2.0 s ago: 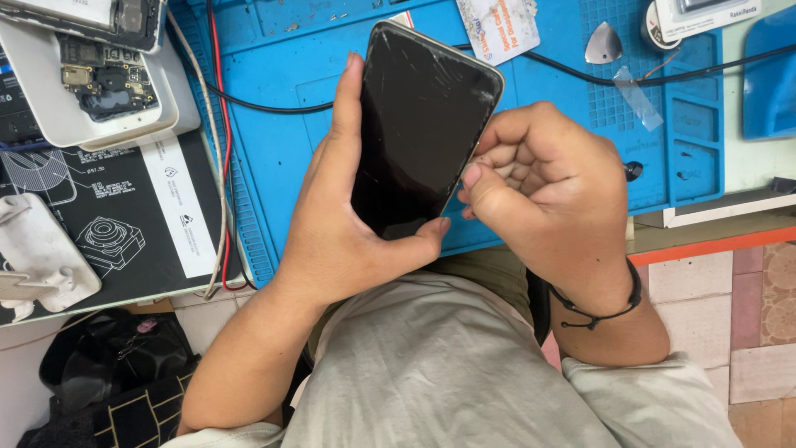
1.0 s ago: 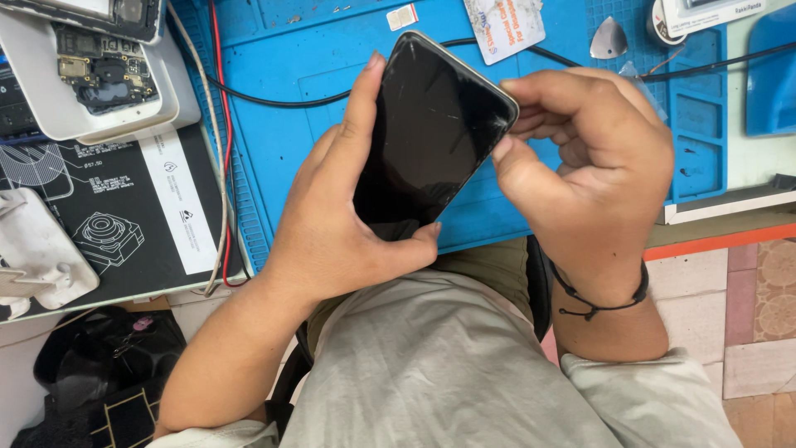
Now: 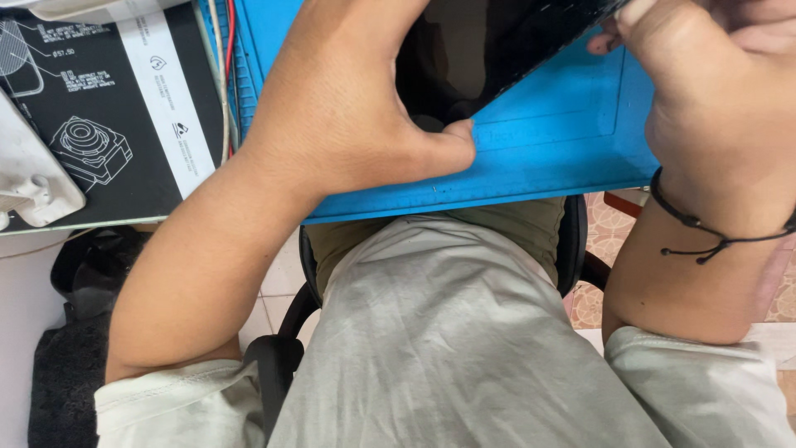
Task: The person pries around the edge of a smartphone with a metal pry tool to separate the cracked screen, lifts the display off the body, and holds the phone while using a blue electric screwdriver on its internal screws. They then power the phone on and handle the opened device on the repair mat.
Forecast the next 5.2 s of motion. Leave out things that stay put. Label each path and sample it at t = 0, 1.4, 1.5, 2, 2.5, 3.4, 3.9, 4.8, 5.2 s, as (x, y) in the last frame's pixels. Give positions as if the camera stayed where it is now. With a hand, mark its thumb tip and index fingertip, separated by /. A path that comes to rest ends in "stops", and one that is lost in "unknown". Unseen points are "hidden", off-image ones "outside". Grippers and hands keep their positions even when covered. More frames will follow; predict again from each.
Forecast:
smartphone with cracked screen and open back: (498, 19) outside outside outside outside outside outside outside (355, 8)
slim metal precision screwdriver: outside outside outside (704, 46) (682, 27) (500, 66) (600, 119) (639, 45) (650, 50)
left hand: (454, 124)/(451, 9) (333, 81)/outside (299, 50)/outside outside outside outside outside (283, 28)/outside (286, 47)/outside
right hand: (649, 41)/(626, 37) (632, 78)/(668, 9) (679, 40)/outside (667, 68)/(686, 32) (671, 52)/(684, 20) (519, 97)/(500, 57) (620, 152)/(614, 118) (635, 74)/(658, 22) (658, 66)/(673, 32)

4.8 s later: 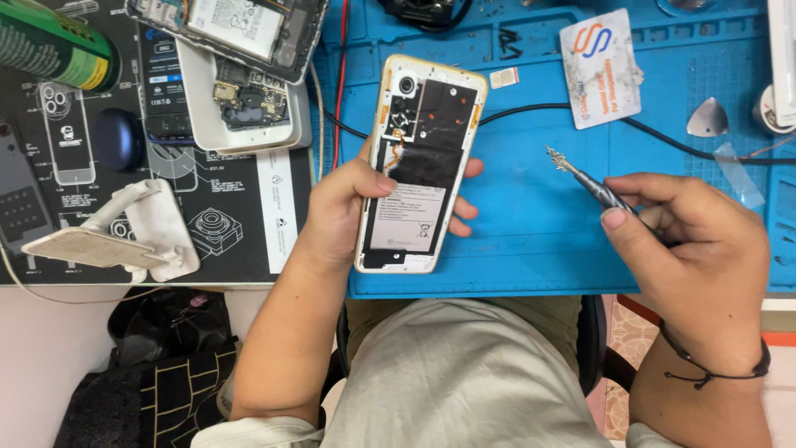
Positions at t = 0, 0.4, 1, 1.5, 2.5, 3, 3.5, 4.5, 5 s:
smartphone with cracked screen and open back: (419, 165) (422, 170) (418, 169) (433, 182) (428, 196) (425, 205) (414, 213) stops
slim metal precision screwdriver: (609, 199) (625, 197) (622, 199) (618, 175) (625, 181) stops
left hand: (382, 185)/(453, 118) (380, 193)/(451, 128) (375, 186)/(447, 126) (395, 184)/(462, 140) (402, 186)/(446, 145) (399, 201)/(438, 162) (390, 211)/(439, 162) stops
right hand: (609, 216)/(622, 186) (632, 207)/(639, 187) (623, 208)/(637, 196) (624, 189)/(634, 175) (512, 229)/(514, 201) (372, 349)/(350, 285) outside (702, 113)/(714, 99) unknown

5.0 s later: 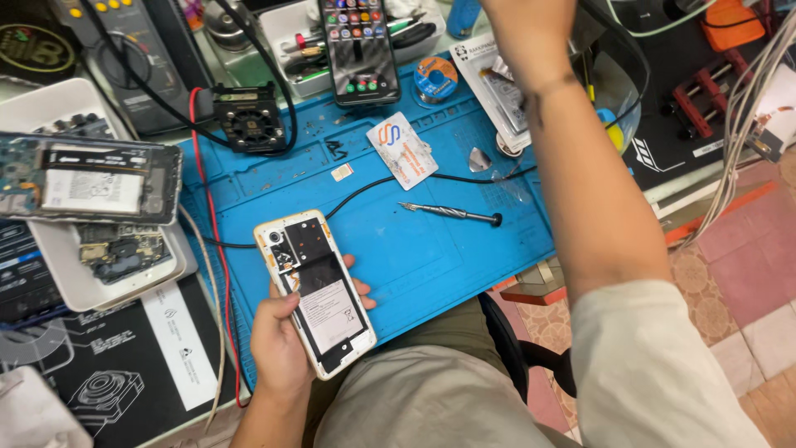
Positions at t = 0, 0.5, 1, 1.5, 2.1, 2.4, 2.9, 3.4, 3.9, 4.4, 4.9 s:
blue electric screwdriver: (468, 74) (482, 129) (378, 323) (382, 328) (383, 324) (382, 317) (381, 322) (383, 324) (384, 328) (384, 329) (385, 322)
left hand: (292, 297)/(321, 245) (277, 285)/(322, 245) (301, 293)/(304, 244) (312, 289)/(313, 246) (312, 291)/(316, 246) (313, 291)/(317, 247) (320, 292)/(330, 250) stops

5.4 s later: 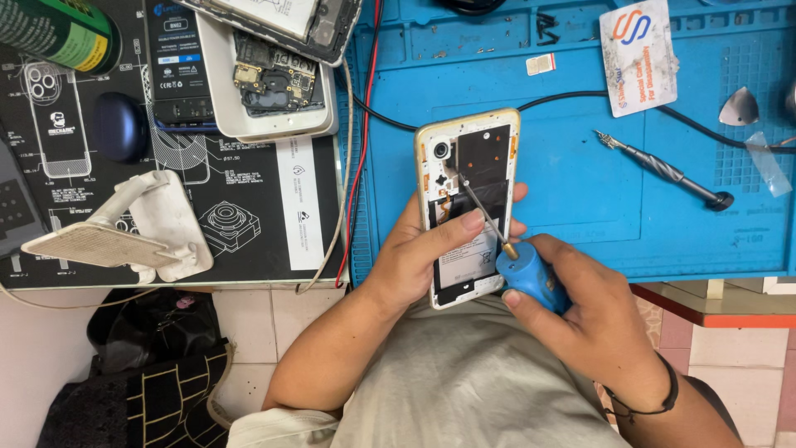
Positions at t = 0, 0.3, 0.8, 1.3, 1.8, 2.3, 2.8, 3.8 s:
smartphone with cracked screen and open back: (469, 207) (474, 211) (475, 213) (475, 215) (468, 214) (478, 217) (483, 220) (488, 226)
blue electric screwdriver: (531, 276) (532, 274) (531, 274) (531, 275) (596, 256) (618, 209) (621, 206) (625, 215)
left hand: (475, 217)/(498, 168) (480, 221)/(504, 172) (482, 224)/(508, 176) (482, 228)/(508, 179) (455, 205)/(489, 161) (457, 202)/(496, 162) (465, 210)/(509, 181) (474, 221)/(513, 190)
right hand: (512, 298)/(527, 240) (509, 296)/(531, 241) (510, 294)/(532, 242) (510, 295)/(534, 242) (573, 282)/(587, 219) (596, 227)/(609, 171) (602, 221)/(614, 166) (612, 232)/(623, 177)

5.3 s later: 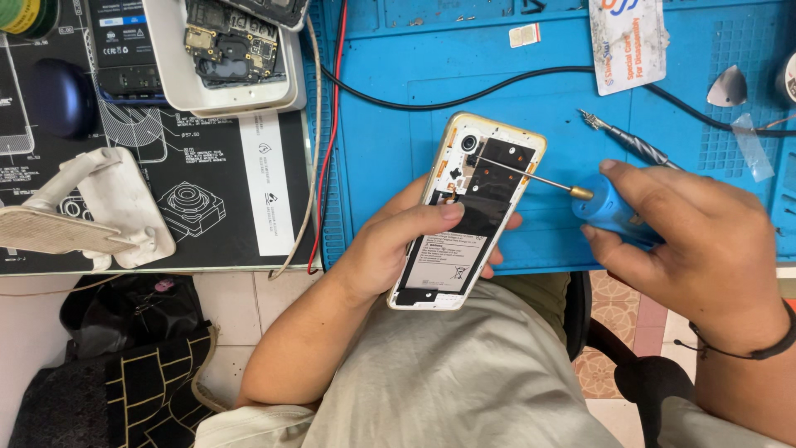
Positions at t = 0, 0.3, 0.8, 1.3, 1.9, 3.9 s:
smartphone with cracked screen and open back: (466, 212) (466, 211) (468, 211) (467, 213) (456, 203) (524, 232)
blue electric screwdriver: (612, 209) (617, 207) (610, 211) (607, 208) (708, 194) (664, 242)
left hand: (451, 209)/(496, 173) (451, 209)/(494, 171) (452, 210)/(495, 172) (450, 211)/(495, 169) (435, 191)/(480, 149) (488, 238)/(548, 163)
right hand: (598, 227)/(614, 168) (596, 221)/(617, 166) (589, 224)/(607, 170) (583, 217)/(616, 171) (733, 199)/(771, 150) outside

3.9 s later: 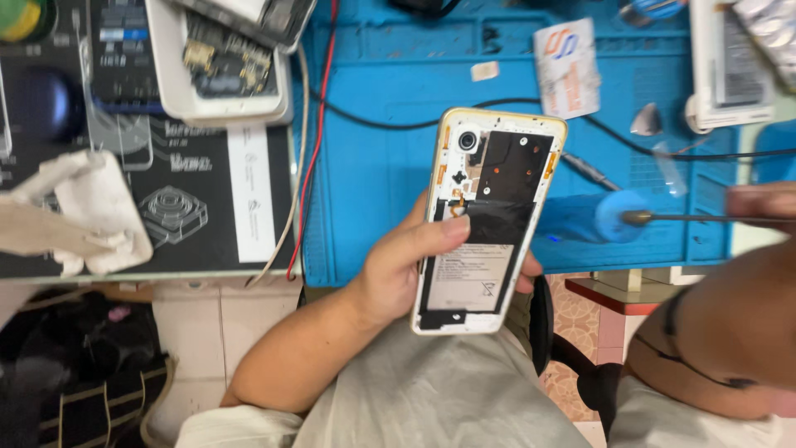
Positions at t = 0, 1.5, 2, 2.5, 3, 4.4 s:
smartphone with cracked screen and open back: (486, 223) (480, 217) (451, 216) (432, 220) (425, 220) (442, 186)
blue electric screwdriver: (595, 218) (595, 218) (595, 218) (567, 231) (534, 211) (537, 236)
left hand: (456, 225)/(505, 168) (454, 194)/(516, 158) (422, 194)/(485, 168) (419, 214)/(442, 160) (422, 196)/(434, 175) (468, 248)/(458, 173)
right hand: outside (715, 207)/(705, 182) (560, 263)/(614, 188) (549, 256)/(569, 184) (535, 239)/(537, 163) (522, 266)/(547, 217)

